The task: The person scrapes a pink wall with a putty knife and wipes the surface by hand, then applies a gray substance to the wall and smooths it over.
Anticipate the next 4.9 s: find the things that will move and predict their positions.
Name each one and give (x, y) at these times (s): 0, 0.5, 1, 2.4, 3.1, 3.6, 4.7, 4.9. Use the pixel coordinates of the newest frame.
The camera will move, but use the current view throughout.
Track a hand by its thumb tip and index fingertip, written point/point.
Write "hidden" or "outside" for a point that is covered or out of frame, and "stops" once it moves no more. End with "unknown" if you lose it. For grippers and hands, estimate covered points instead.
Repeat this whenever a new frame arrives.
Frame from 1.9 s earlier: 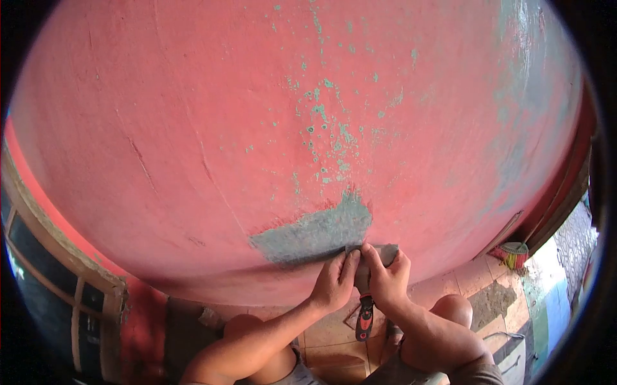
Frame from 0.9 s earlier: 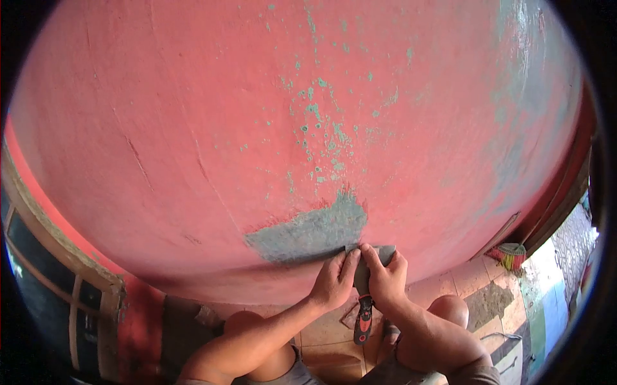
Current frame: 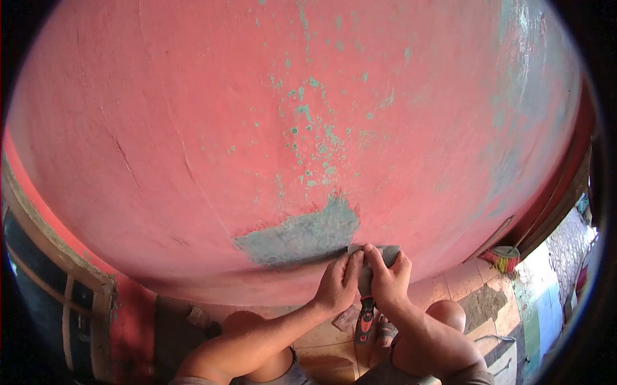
putty knife with red and black handle: (366, 290) (352, 285) (352, 275) (356, 271) (359, 270) (356, 267) (352, 272) (348, 268)
left hand: (358, 256)/(366, 257) (331, 241)/(351, 244) (329, 232)/(352, 241) (323, 235)/(334, 225) (327, 222)/(354, 235) (329, 216)/(349, 239) (325, 223)/(347, 244) (318, 219)/(338, 245)
right hand: (370, 247)/(371, 257) (358, 237)/(352, 246) (354, 215)/(355, 223) (374, 223)/(359, 233) (363, 215)/(355, 227) (363, 213)/(354, 227) (359, 219)/(352, 231) (354, 216)/(347, 229)

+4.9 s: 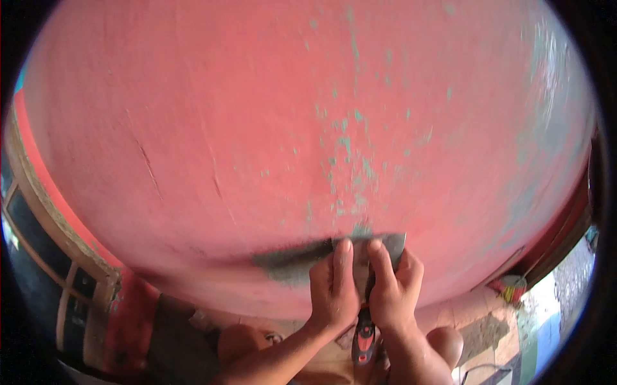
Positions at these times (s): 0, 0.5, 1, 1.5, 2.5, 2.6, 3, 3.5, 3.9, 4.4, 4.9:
putty knife with red and black handle: (365, 294) (364, 299) (360, 296) (360, 297) (465, 275) (456, 284) (423, 308) (429, 301) (405, 302) (395, 299) (409, 303)
left hand: (342, 245)/(358, 271) (346, 246)/(358, 270) (340, 243)/(352, 273) (340, 245)/(358, 266) (348, 279)/(329, 271) (360, 265)/(326, 241) (349, 301)/(357, 269) (344, 274)/(353, 247) (331, 298)/(346, 275) (334, 296)/(345, 273) (335, 277)/(332, 251)
right hand: (377, 245)/(369, 256) (379, 246)/(370, 256) (375, 246)/(366, 257) (372, 245)/(365, 256) (500, 198)/(477, 214) (490, 217)/(468, 231) (445, 260)/(430, 271) (457, 256)/(439, 266) (431, 256)/(413, 262) (422, 254)/(403, 262) (436, 259)/(417, 265)

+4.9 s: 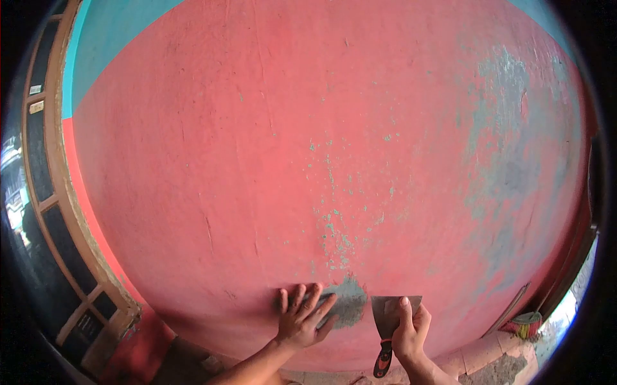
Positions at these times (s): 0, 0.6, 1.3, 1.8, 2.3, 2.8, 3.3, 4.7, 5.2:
putty knife with red and black handle: (388, 333) (394, 331) (365, 339) (364, 337) (366, 337) (365, 337) (357, 334) stops
left hand: (334, 318)/(331, 297) (284, 303)/(259, 277) stops
right hand: (407, 299)/(394, 305) (417, 297)/(405, 303) (379, 306)/(371, 313) (373, 305)/(369, 312) (376, 304)/(370, 311) (376, 304)/(370, 311) (371, 300)/(364, 308) stops

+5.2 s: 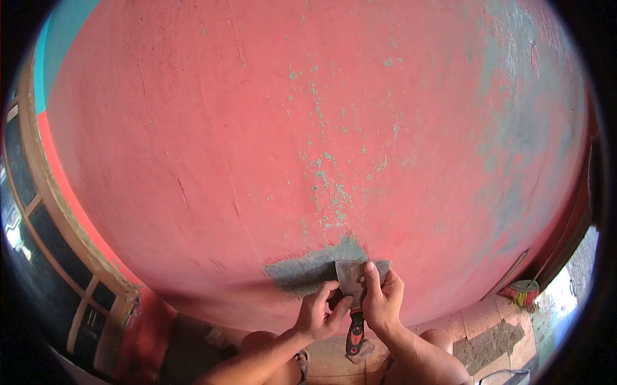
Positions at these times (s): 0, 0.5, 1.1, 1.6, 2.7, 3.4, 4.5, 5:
left hand: (349, 299)/(344, 285) (349, 297)/(345, 285) (347, 277)/(346, 283) (353, 292)/(360, 287) (341, 282)/(346, 296) (348, 290)/(356, 304) (347, 287)/(350, 300) (336, 276)/(342, 289)

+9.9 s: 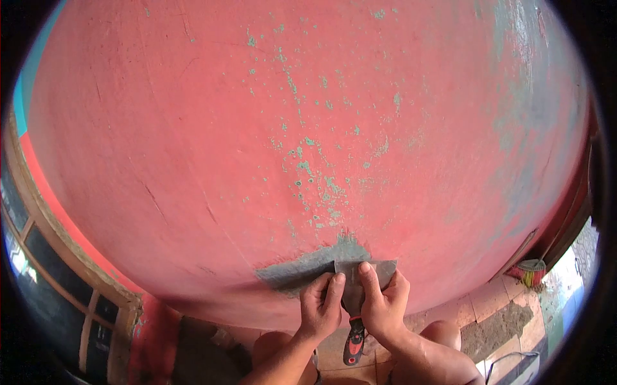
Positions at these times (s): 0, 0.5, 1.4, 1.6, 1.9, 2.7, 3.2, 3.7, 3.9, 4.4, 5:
left hand: (338, 275)/(342, 292) (338, 276)/(342, 293) (339, 275)/(343, 290) (339, 274)/(343, 290) (340, 274)/(342, 292) (339, 274)/(343, 291) (338, 275)/(341, 292) (340, 272)/(343, 290) (338, 266)/(340, 286) (330, 279)/(345, 290) (347, 282)/(355, 287)

